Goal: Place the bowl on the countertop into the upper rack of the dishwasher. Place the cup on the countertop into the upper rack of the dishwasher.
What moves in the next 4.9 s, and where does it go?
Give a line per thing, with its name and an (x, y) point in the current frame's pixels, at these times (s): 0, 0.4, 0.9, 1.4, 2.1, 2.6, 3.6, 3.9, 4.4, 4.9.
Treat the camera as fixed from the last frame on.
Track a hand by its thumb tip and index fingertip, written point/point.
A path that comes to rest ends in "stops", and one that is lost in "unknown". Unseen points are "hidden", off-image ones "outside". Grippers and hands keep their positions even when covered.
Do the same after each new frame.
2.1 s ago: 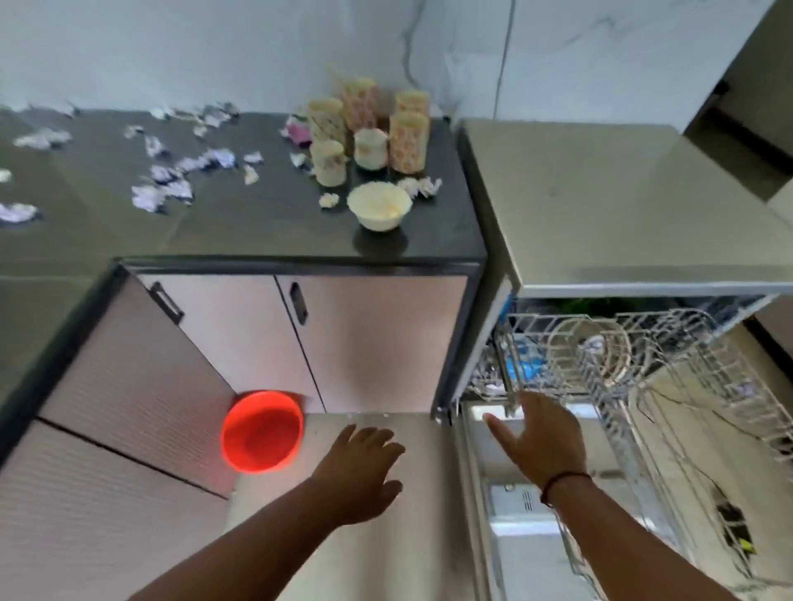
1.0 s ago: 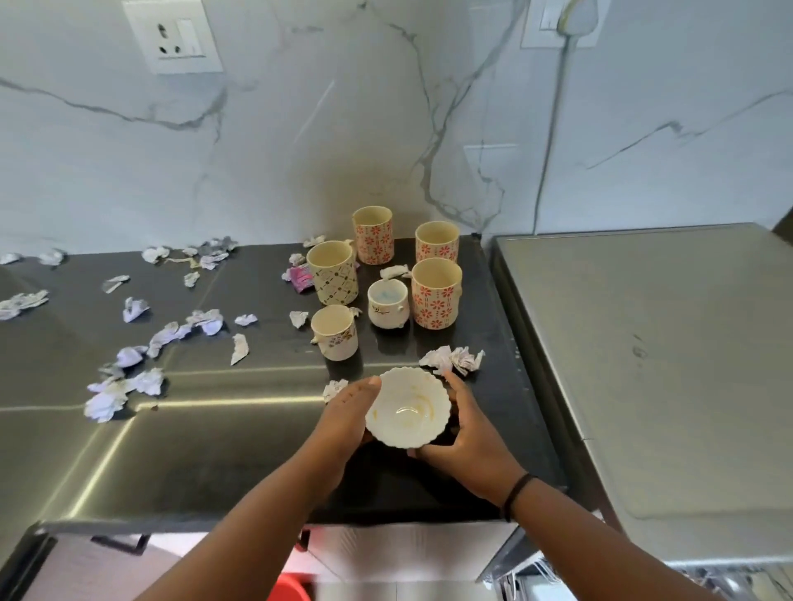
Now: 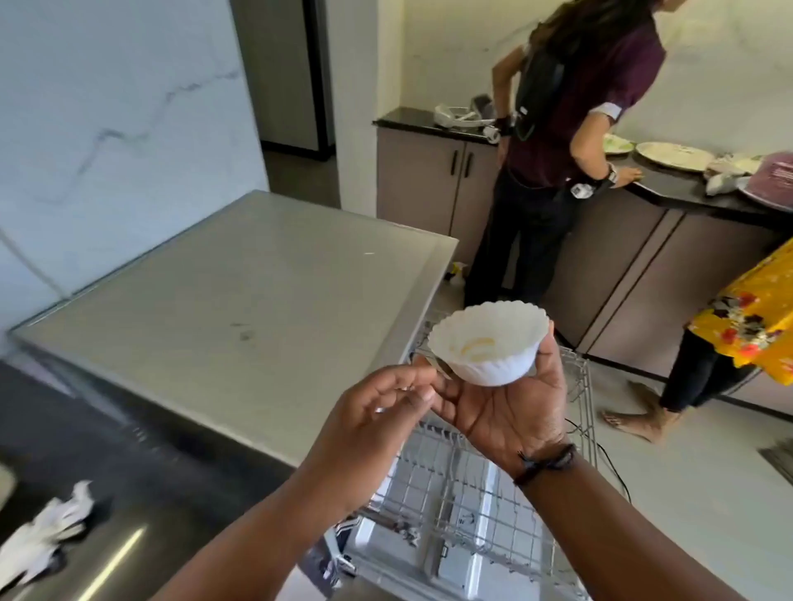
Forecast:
white scalloped bowl: (488, 343) (578, 387) (535, 407) (518, 399) (518, 395) (525, 400) stops
left hand: (437, 389)/(442, 374) (465, 349)/(466, 316) (459, 320)/(449, 274) (466, 321)/(449, 277) (465, 324)/(451, 278) (465, 315)/(443, 272) outside outside outside outside
right hand: (532, 320)/(439, 326) (602, 360)/(558, 377) (517, 389)/(542, 394) (500, 395)/(528, 388) (501, 394)/(529, 381) (489, 382)/(508, 349) (39, 568)/(73, 472) outside outside outside

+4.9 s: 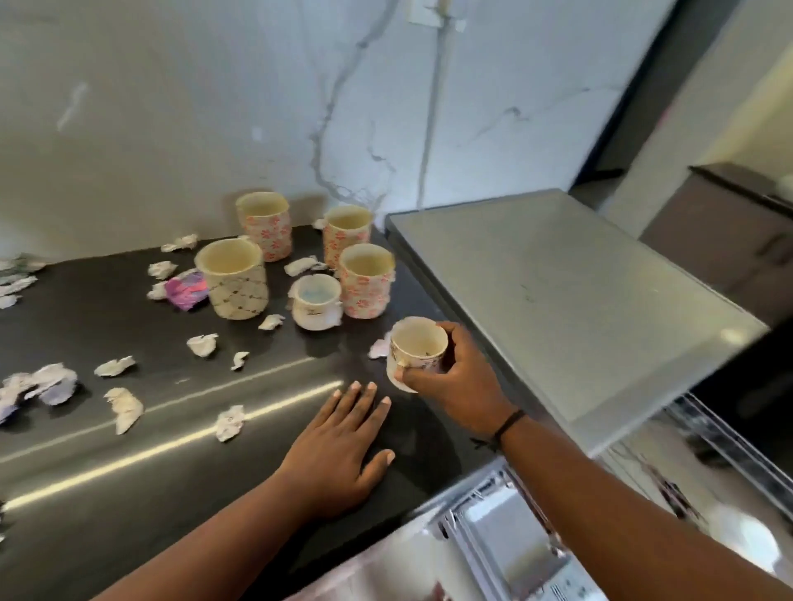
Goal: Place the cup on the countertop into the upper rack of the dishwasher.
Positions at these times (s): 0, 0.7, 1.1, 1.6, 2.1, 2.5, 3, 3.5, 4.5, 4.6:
small cream patterned cup: (416, 352) outside outside outside outside outside stops
small round white cup: (316, 302) (316, 302) (316, 302) (316, 302) (316, 302) (316, 302) (316, 302) (316, 302) (297, 302) (303, 305)
left hand: (394, 448)/(391, 388) (648, 466)/(650, 409) (633, 414)/(644, 372) (626, 411)/(639, 373) (627, 411)/(641, 372) (636, 410)/(646, 370) (609, 442)/(603, 387) (328, 396)/(306, 346) (315, 389)/(279, 341) (316, 390)/(281, 342)
right hand: (397, 372)/(421, 330) outside outside outside outside (687, 588)/(706, 590) (639, 430)/(663, 415) (347, 338)/(365, 311) (274, 320)/(303, 283) (280, 325)/(308, 283)

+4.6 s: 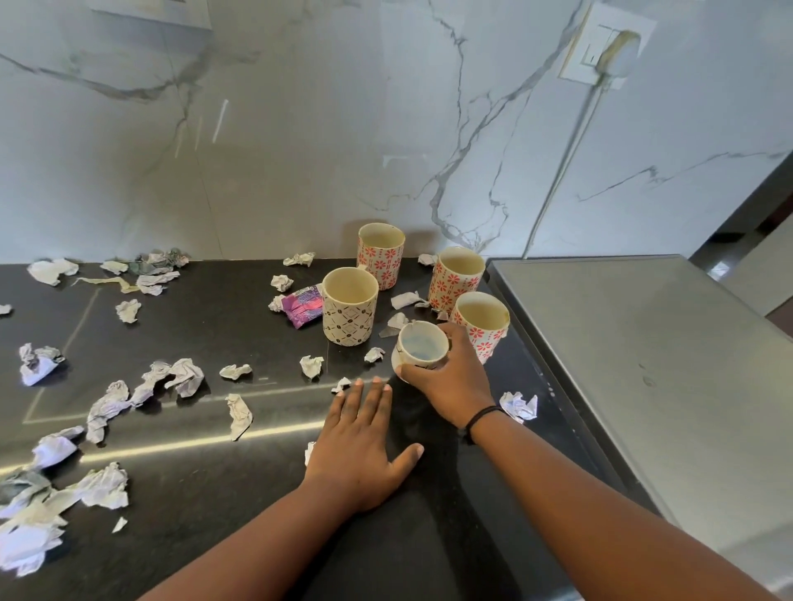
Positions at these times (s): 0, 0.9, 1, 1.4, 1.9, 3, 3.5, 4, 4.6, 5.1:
small round white cup: (421, 349) outside outside outside outside outside stops
red floral mug: (480, 325) (480, 325) (480, 325) (480, 325) (480, 325) (480, 325) (480, 325) (480, 325) (476, 328) (525, 345)
left hand: (420, 442)/(388, 379) outside outside outside outside outside (631, 573)/(628, 501) (457, 433)/(441, 394) (458, 411)/(433, 360) (455, 422)/(431, 374)
right hand: (396, 366)/(430, 327) outside outside outside outside outside (708, 525)/(724, 485) (503, 393)/(529, 341) (469, 349)/(480, 303) (517, 350)/(535, 315)

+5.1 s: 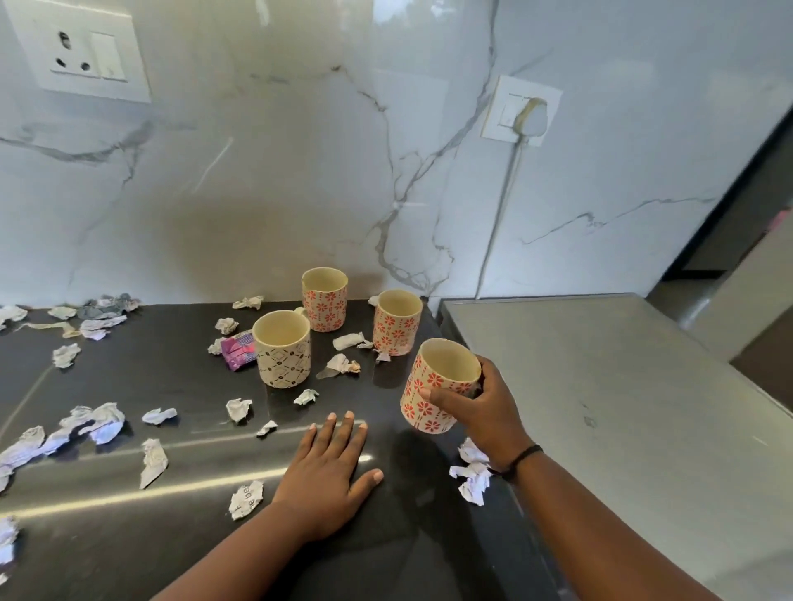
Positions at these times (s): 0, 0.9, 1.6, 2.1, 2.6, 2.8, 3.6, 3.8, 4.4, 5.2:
red floral mug: (439, 385) outside outside outside outside outside outside stops
left hand: (378, 467)/(362, 416) outside outside outside outside outside outside outside (430, 556)/(406, 491) (270, 479)/(243, 425)
right hand: (426, 391)/(451, 356) outside outside outside outside outside outside outside (554, 502)/(561, 468) (265, 390)/(306, 336)

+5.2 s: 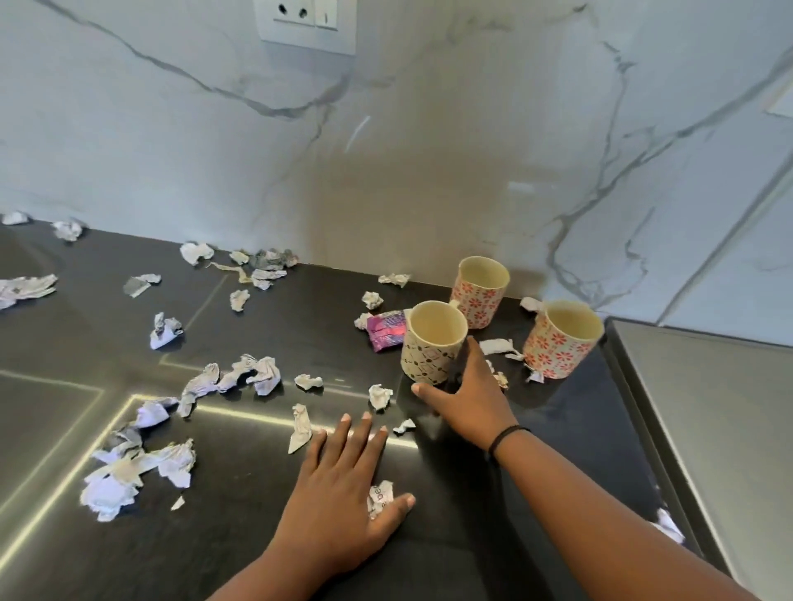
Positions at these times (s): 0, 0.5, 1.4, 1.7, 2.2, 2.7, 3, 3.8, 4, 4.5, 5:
black lattice-patterned mug: (434, 343) (434, 343) outside outside hidden outside outside outside stops
left hand: (410, 492)/(385, 417) (410, 493)/(385, 416) outside/(746, 561) outside unknown
right hand: (412, 386)/(458, 333) (411, 365)/(447, 322) outside unknown

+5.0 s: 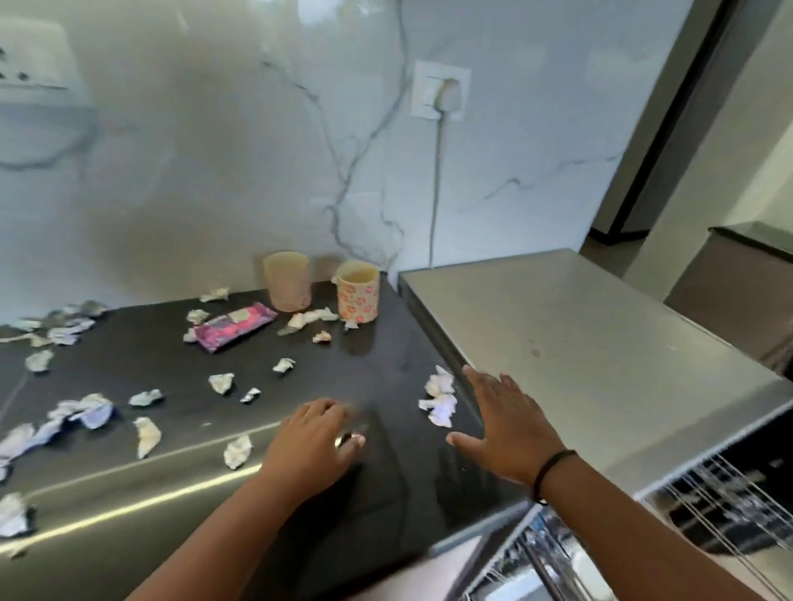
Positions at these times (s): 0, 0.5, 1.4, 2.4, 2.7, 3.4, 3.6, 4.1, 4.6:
red floral mug: (357, 291) (357, 291) (368, 286) (657, 477) outside outside outside outside outside
left hand: (363, 434)/(353, 407) (343, 409)/(319, 367) (350, 406)/(325, 360) (643, 442)/(635, 458) outside outside/(652, 597) outside/(654, 597) outside outside
right hand: (446, 430)/(467, 361) (374, 382)/(393, 330) (355, 294)/(377, 272) (708, 500)/(685, 478) outside outside outside outside outside

